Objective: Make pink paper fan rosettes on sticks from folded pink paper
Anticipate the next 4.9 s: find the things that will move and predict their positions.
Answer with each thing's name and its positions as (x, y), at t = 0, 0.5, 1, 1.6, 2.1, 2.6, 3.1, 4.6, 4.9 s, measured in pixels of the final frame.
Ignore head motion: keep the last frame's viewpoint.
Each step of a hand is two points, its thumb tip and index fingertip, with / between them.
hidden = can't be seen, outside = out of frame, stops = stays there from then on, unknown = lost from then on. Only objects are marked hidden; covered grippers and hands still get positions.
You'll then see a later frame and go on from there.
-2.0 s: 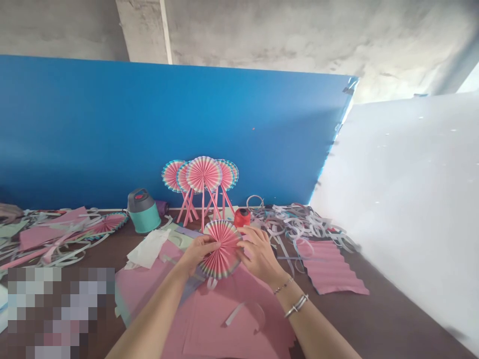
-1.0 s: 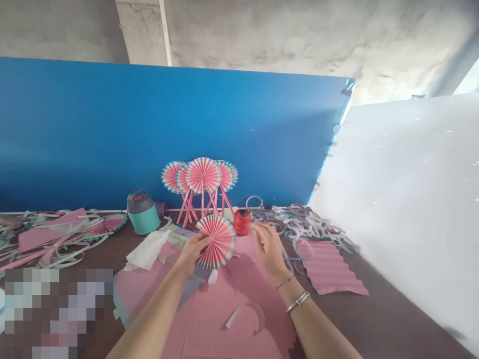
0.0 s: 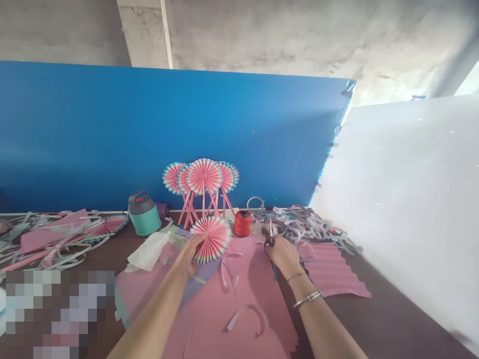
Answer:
black-handled scissors: (271, 236) (249, 235) (245, 247) (244, 248) (242, 249) (242, 249) (242, 250) (250, 246) (249, 242)
right hand: (270, 244)/(270, 245) (256, 245)/(249, 236) (252, 253)/(240, 244) (251, 255)/(240, 249) (252, 257)/(241, 252) (250, 258)/(241, 253) (250, 258)/(240, 251) (256, 252)/(251, 244) (254, 251)/(248, 241)

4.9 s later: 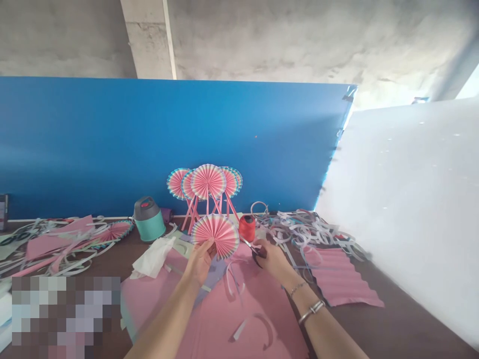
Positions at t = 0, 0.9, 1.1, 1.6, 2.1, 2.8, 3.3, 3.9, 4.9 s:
pink pleated paper rosette: (216, 236) (218, 237) (218, 237) (213, 247) (213, 253) (211, 255) (210, 254) (210, 255) (210, 235)
left hand: (214, 240)/(214, 240) (218, 243)/(218, 240) (219, 243)/(218, 240) (213, 243)/(219, 243) (213, 245)/(223, 247) (214, 246)/(222, 246) (214, 247)/(221, 245) (212, 246)/(222, 246) (207, 237)/(208, 239)
right hand: (259, 257)/(253, 247) (245, 254)/(244, 246) (246, 254)/(244, 244) (249, 256)/(243, 244) (249, 256)/(241, 244) (252, 255)/(242, 244) (252, 257)/(241, 245) (252, 257)/(242, 248) (263, 256)/(258, 252)

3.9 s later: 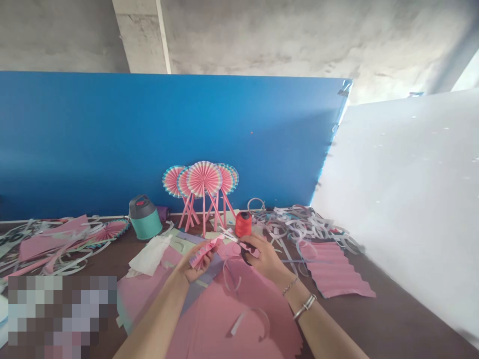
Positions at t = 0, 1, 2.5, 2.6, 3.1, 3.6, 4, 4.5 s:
pink pleated paper rosette: (207, 251) (206, 232) (235, 242) (236, 242) (240, 239) stops
black-handled scissors: (242, 243) (251, 246) (260, 263) stops
left hand: (209, 243)/(219, 242) (204, 234)/(205, 236) (227, 250)/(227, 247) (231, 252)/(231, 246) (231, 251)/(224, 240) (227, 250)/(223, 239) (229, 251)/(226, 240) (228, 250)/(229, 248)
right hand: (248, 253)/(239, 244) (259, 251)/(255, 247) (252, 236)/(248, 235) (252, 236)/(249, 235) (257, 233)/(252, 231) (259, 231)/(256, 234) (260, 231)/(255, 233) (261, 231)/(259, 235)

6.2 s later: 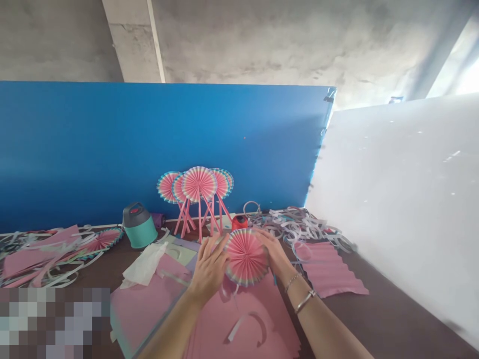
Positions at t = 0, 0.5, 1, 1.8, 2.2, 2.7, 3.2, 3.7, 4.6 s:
pink pleated paper rosette: (246, 256) (242, 256) (236, 247) (240, 247) (242, 250) (240, 246) (237, 247) (240, 252) (237, 246)
left hand: (224, 258)/(228, 263) (217, 253)/(223, 254) (213, 249)/(217, 250) (219, 251)/(220, 248) (222, 259)/(221, 249) (217, 251)/(220, 252) (218, 252)/(221, 253) (223, 256)/(227, 257) (218, 253)/(222, 254)
right hand: (256, 234)/(251, 231) (257, 240)/(260, 243) (255, 236)/(249, 236) (255, 237)/(254, 237) (256, 238)/(255, 237) (255, 239)/(252, 238) (244, 246)/(243, 245) (238, 253)/(235, 255) (245, 248)/(243, 250)

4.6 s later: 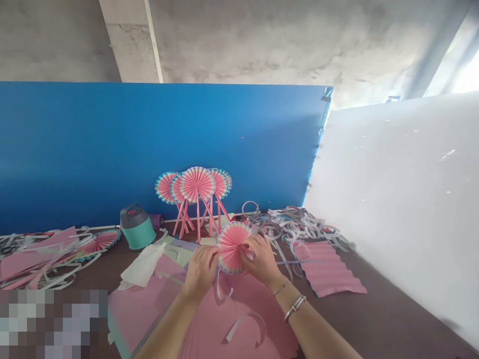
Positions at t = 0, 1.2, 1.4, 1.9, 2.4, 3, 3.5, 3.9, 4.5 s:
pink pleated paper rosette: (236, 246) (236, 248) (239, 245) (240, 259) (246, 259) (243, 269) stops
left hand: (216, 253)/(221, 254) (219, 255)/(223, 248) (221, 258)/(226, 260) (222, 262)/(233, 260) (224, 263)/(229, 265) (233, 272)/(239, 269) (232, 272)/(241, 268) (230, 273)/(238, 271) (231, 274)/(241, 268)
right hand: (244, 248)/(242, 250) (242, 249)/(240, 244) (242, 247)/(251, 224) (251, 241)/(255, 229) (252, 237)/(254, 240) (245, 244)/(248, 246) stops

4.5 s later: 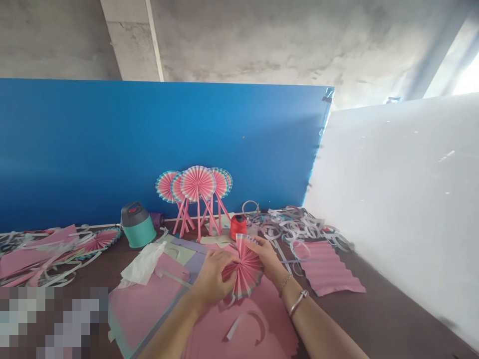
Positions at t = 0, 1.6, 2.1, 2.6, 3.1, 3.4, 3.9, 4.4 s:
pink pleated paper rosette: (244, 267) hidden (192, 253) stops
curled white tape backing strip: (246, 322) (246, 322) (254, 322) (212, 267) (202, 273) stops
right hand: (245, 242)/(245, 243) (245, 264)/(239, 264) (244, 255)/(241, 258) (255, 238)/(252, 237) (257, 236)/(254, 235) (253, 239)/(249, 238) (256, 259)/(249, 253) (255, 260)/(248, 256)

